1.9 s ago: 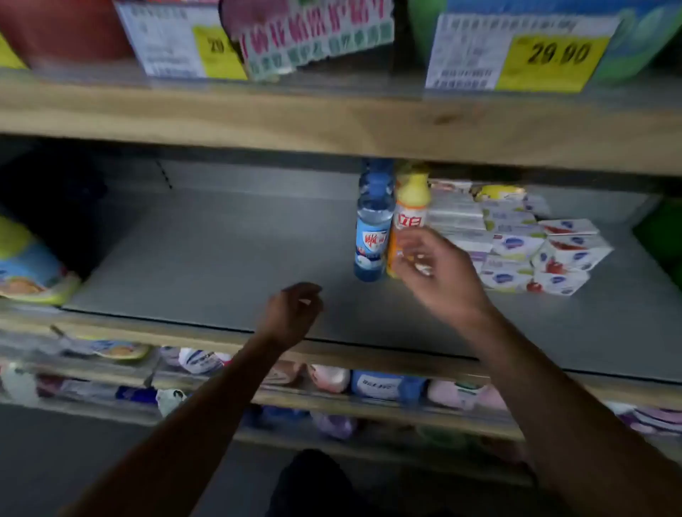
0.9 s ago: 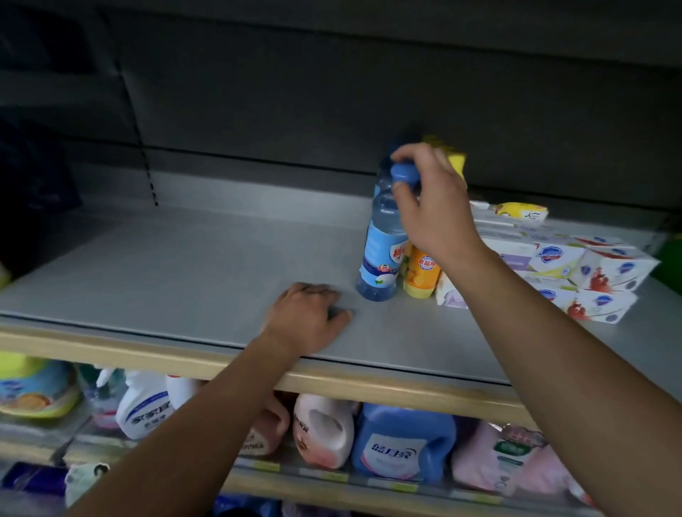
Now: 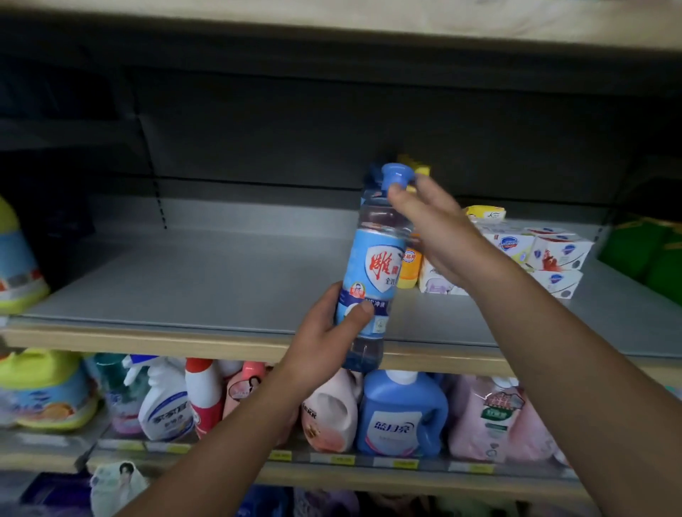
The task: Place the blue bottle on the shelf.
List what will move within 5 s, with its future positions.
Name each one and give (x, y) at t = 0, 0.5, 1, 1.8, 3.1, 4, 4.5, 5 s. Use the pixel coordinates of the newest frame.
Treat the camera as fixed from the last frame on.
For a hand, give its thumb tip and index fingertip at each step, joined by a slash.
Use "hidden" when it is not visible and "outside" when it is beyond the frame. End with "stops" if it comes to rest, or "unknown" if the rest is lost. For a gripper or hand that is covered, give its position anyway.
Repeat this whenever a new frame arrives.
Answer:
blue dish soap bottle: (376, 270) (355, 296) (354, 278) (335, 265) (319, 239) (283, 201) stops
left hand: (376, 305)/(372, 291) (349, 280)/(383, 313) (339, 294)/(362, 306) (316, 270)/(366, 287) (258, 288)/(251, 272) (248, 277)/(246, 269) (244, 278)/(244, 271) (260, 278)/(254, 277)
right hand: (386, 188)/(380, 180) (357, 248)/(354, 256) (372, 217)/(356, 225) (354, 209)/(340, 217) (306, 268)/(322, 243) (276, 217)/(292, 207) (277, 220)/(295, 210) (317, 197)/(326, 180)

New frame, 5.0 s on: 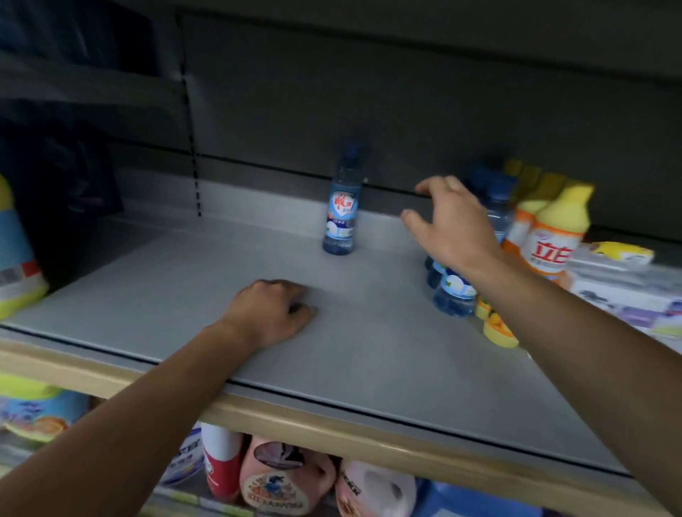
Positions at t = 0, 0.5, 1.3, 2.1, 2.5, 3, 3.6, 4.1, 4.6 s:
blue dish soap bottle: (467, 267) (466, 255) (375, 278) (379, 281) (376, 266) (384, 248) (390, 228) (386, 269) (396, 249)
left hand: (314, 307)/(302, 299) (366, 320)/(357, 303) (380, 320)/(371, 291) (370, 327)/(364, 285) (343, 284)/(377, 296) (369, 302)/(361, 273) (383, 259)/(378, 251) (377, 265)/(399, 293) (378, 285)/(381, 268)
right hand: (405, 208)/(419, 186) (463, 198)/(477, 182) (398, 187)/(404, 184) (398, 239)/(404, 250) (403, 237)/(401, 231) (413, 224)/(430, 191) (400, 212)/(426, 171) (391, 227)/(395, 205) (396, 239)/(407, 210)

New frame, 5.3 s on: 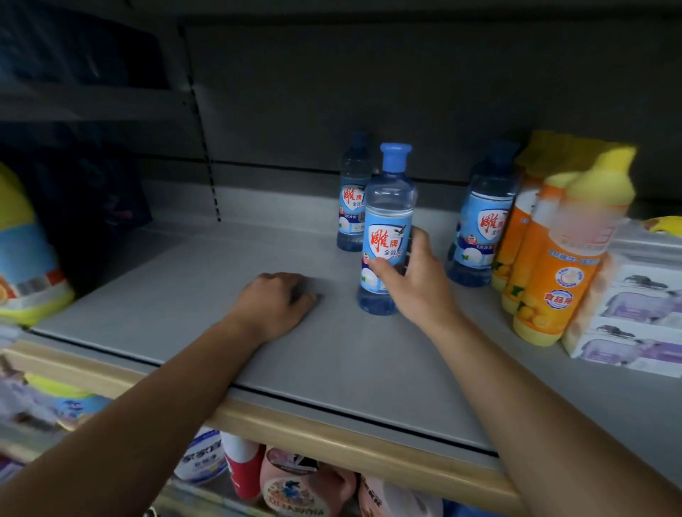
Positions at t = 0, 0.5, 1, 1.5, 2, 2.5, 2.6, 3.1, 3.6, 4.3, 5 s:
blue dish soap bottle: (387, 232) (349, 208) stops
blue dish soap bottle: (484, 219) (484, 219) (484, 219) (484, 219) (484, 219) (484, 219) (484, 219) (484, 218) (432, 249) (463, 340) (460, 292)
left hand: (317, 296)/(302, 295) (320, 297)/(313, 283) (319, 296)/(313, 282) (319, 297)/(313, 280) (335, 303)/(334, 282) (476, 250)/(457, 236) (482, 233)/(457, 221) (497, 225)/(472, 209) (441, 256)/(428, 237) (506, 380)/(480, 397) (451, 375)/(415, 323)
right hand: (367, 259)/(395, 233) (337, 230)/(359, 216) (344, 221)/(363, 212) (340, 226)/(363, 215) (423, 341)/(435, 314) (447, 358)/(454, 331) (446, 357)/(453, 328) (448, 356)/(453, 328) (448, 360)/(453, 333) (474, 227)/(466, 257) (475, 215)/(505, 214)

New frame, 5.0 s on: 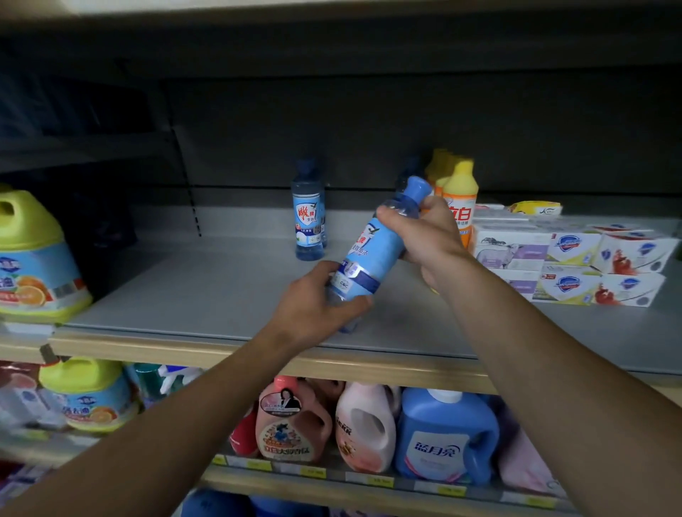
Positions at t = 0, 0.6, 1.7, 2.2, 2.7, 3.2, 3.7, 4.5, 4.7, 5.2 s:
blue dish soap bottle: (373, 254) (353, 256) (343, 242) (342, 247) (315, 231) (297, 220) stops
blue dish soap bottle: (409, 174) (409, 174) (409, 174) (409, 174) (409, 174) (409, 174) (409, 174) (409, 174) (409, 174) (408, 207)
left hand: (368, 299)/(349, 277) (331, 264)/(384, 284) (326, 270)/(349, 280) (290, 299)/(285, 289) (295, 305)/(284, 298) (293, 305)/(285, 294) (292, 305)/(285, 295) (352, 253)/(347, 245) (381, 225)/(373, 222) (412, 203)/(403, 204)
right hand: (376, 207)/(399, 206) (386, 194)/(361, 205) (346, 200)/(349, 199) (333, 243)/(352, 203) (318, 262)/(329, 240) (302, 247)/(313, 229) (302, 244)/(313, 232) (370, 300)/(378, 283) stops

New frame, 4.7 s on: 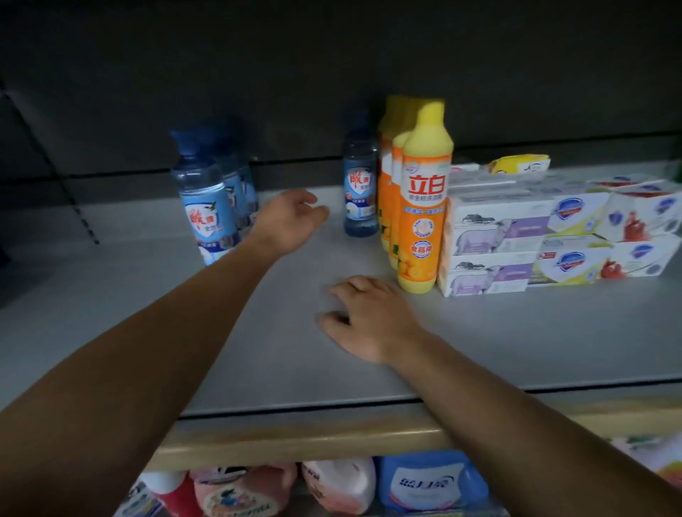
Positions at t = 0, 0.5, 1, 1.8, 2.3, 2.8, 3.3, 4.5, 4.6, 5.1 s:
blue dish soap bottle: (360, 178) (361, 179) (354, 185) (263, 295) (266, 342) (240, 309) (205, 346) (204, 312) (213, 299) (212, 270)
left hand: (326, 208)/(316, 204) (366, 172)/(356, 174) (360, 175)/(353, 172) (278, 246)/(287, 248) (236, 350)/(281, 366) (253, 367)/(255, 336) (157, 384)/(310, 386) (166, 317)/(271, 346) (189, 320)/(260, 340) (164, 353)/(169, 333)
right hand: (320, 312)/(329, 284) (322, 311)/(331, 285) (321, 314)/(330, 287) (247, 169)/(266, 192) (277, 222)/(293, 258) (232, 212)/(266, 216) (267, 204)/(244, 205) (242, 201)/(245, 229) (243, 192)/(247, 215) (215, 235)/(219, 176)

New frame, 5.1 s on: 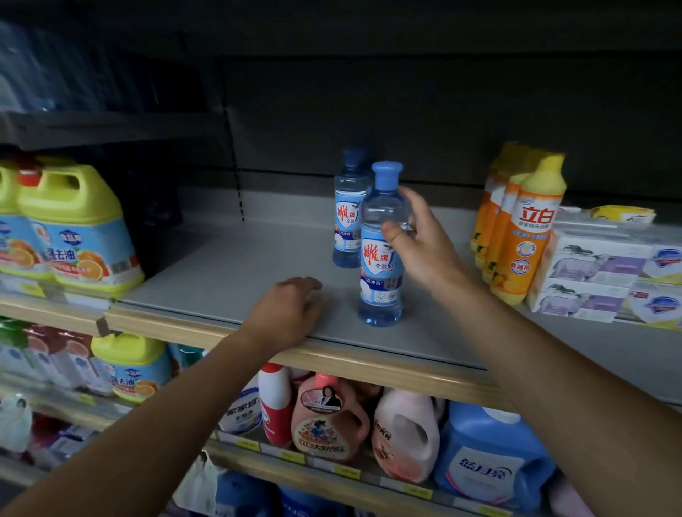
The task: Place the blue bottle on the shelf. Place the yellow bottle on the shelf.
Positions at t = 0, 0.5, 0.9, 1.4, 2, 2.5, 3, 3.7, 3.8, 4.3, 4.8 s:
blue dish soap bottle: (383, 245) (362, 238) (341, 222) stops
yellow and orange dish soap bottle: (530, 229) (530, 229) (530, 229) (530, 229) (530, 229) (530, 229) (522, 234) (523, 275) (531, 282) (550, 275) (532, 285)
left hand: (323, 298)/(321, 287) (318, 304)/(305, 297) (314, 306)/(302, 296) (312, 305)/(302, 298) (325, 306)/(321, 292) (503, 270)/(490, 252) (563, 189)/(530, 166) (582, 201)/(541, 193) (585, 200)/(532, 197) (554, 292)/(530, 312) (498, 310)/(539, 350)
right hand: (383, 224)/(391, 186) (354, 289)/(374, 262) (340, 269)/(350, 250) (337, 261)/(354, 243) (439, 308)/(446, 294) (561, 351)/(572, 345) (566, 350)/(575, 339) (576, 307)/(559, 294) (556, 300)/(528, 285) (556, 246)/(537, 267) (596, 245)/(555, 246)

